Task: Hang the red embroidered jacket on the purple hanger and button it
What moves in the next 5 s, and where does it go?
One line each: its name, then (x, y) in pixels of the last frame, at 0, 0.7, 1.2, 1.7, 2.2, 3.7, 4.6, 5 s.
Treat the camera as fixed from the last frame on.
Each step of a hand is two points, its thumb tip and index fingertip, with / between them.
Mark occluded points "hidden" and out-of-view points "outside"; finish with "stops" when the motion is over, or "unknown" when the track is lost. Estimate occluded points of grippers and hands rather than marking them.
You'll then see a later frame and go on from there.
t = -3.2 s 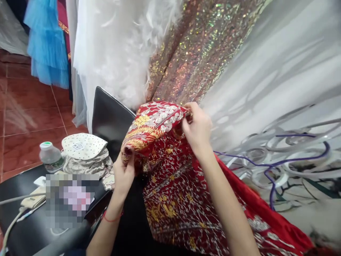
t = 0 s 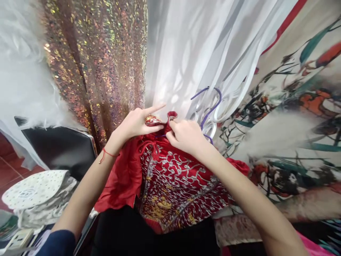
red and gold embroidered jacket: (128, 164) (133, 167) (136, 166) (141, 162) (143, 163) (158, 140) (176, 145) (184, 144)
left hand: (160, 126)/(163, 108) (172, 134)/(172, 134) (174, 131)/(171, 133) (181, 129)/(178, 131) (160, 128)/(159, 117) (132, 136)/(133, 133) (137, 131)/(136, 131) (140, 135)/(140, 135)
right hand: (169, 130)/(170, 129) (206, 137)/(207, 146) (186, 159)/(185, 156) (179, 155)/(185, 158) (215, 144)/(215, 150) (242, 144)/(238, 147) (255, 168)/(253, 165) (261, 185)/(258, 169)

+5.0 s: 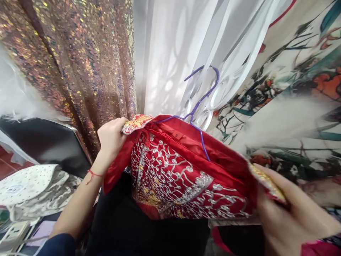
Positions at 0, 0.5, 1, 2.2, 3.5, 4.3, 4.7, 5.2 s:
red and gold embroidered jacket: (176, 135) (176, 136) (179, 139) (179, 142) (191, 153) (183, 160) (172, 152) (172, 157)
left hand: (129, 126)/(129, 127) (160, 129)/(150, 118) (164, 131)/(151, 129) (209, 139)/(210, 138) (198, 172)/(199, 175) (171, 168)/(170, 170) (161, 154)/(158, 158) (127, 148)/(124, 159)
right hand: (255, 178)/(253, 161) (244, 167)/(244, 159) (241, 155)/(242, 149) (265, 182)/(258, 182) unknown

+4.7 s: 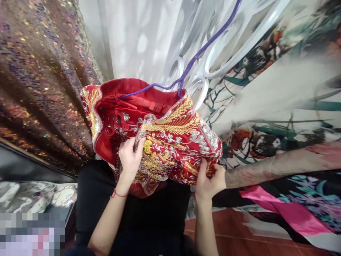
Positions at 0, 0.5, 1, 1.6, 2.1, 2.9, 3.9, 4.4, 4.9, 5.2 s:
red and gold embroidered jacket: (155, 139) (156, 148) (156, 142) (156, 142) (156, 137) (160, 136) (157, 132) (159, 128) stops
left hand: (142, 144)/(139, 148) (91, 147)/(88, 162) unknown
right hand: (203, 162)/(208, 167) (162, 159)/(159, 148) (161, 149)/(159, 134) (152, 177)/(149, 173) (147, 168)/(152, 176) (151, 173)/(151, 175) (148, 176)/(148, 179) (142, 181)/(144, 180) (141, 184)/(142, 184) (142, 186)/(144, 186)

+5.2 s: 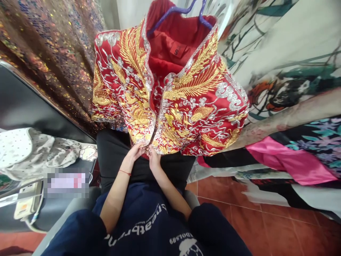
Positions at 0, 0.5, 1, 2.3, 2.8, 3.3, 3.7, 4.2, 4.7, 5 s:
red and gold embroidered jacket: (164, 92) (162, 94) (161, 92) (159, 103) (159, 105) (157, 104) (158, 103) (157, 107) (154, 106) (154, 106)
left hand: (147, 143)/(144, 146) (147, 145)/(142, 148) (147, 145)/(140, 151) (147, 151)/(145, 146) (147, 157)/(145, 151) (148, 158)/(144, 151) (150, 164)/(146, 157) (146, 160)/(140, 158) (145, 157)/(145, 158) (144, 158)/(144, 160)
right hand: (150, 145)/(151, 147) (149, 147)/(150, 145) (148, 147)/(149, 147) (152, 158)/(153, 153) (151, 156)/(149, 157) (149, 155)/(148, 154) (156, 147)/(154, 148) (149, 157)/(146, 157) (148, 159)/(149, 163) (145, 160)/(148, 159)

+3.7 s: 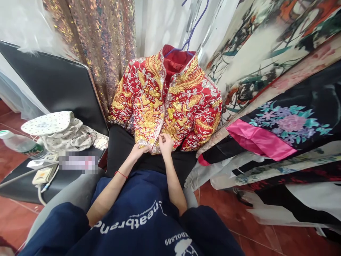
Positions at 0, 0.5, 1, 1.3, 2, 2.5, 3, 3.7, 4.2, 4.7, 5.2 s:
left hand: (154, 146)/(151, 144) (151, 144)/(146, 143) (150, 143)/(150, 144) (150, 144)/(149, 145) (148, 145)/(149, 144) (148, 147)/(149, 146) (149, 147)/(150, 146) (151, 145)/(151, 145) (157, 117)/(154, 117) (161, 112)/(160, 108) (149, 95)/(150, 84)
right hand: (160, 136)/(158, 137) (154, 139)/(151, 141) (153, 140)/(154, 145) (151, 142)/(152, 144) (148, 144)/(152, 147) (150, 146)/(152, 147) (149, 145)/(151, 149) (155, 125)/(156, 130) (161, 95)/(156, 103) (164, 85)/(161, 89) (166, 81)/(162, 87)

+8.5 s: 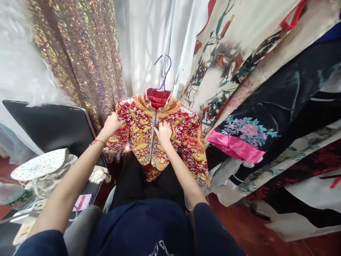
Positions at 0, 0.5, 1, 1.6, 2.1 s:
left hand: (125, 122)/(117, 116) (150, 103)/(141, 93) (148, 101)/(143, 103) (147, 104)/(144, 102) (147, 104)/(144, 102)
right hand: (153, 127)/(159, 126) (153, 127)/(155, 128) (155, 113)/(151, 120) (150, 146)/(149, 148) (149, 150)/(150, 150)

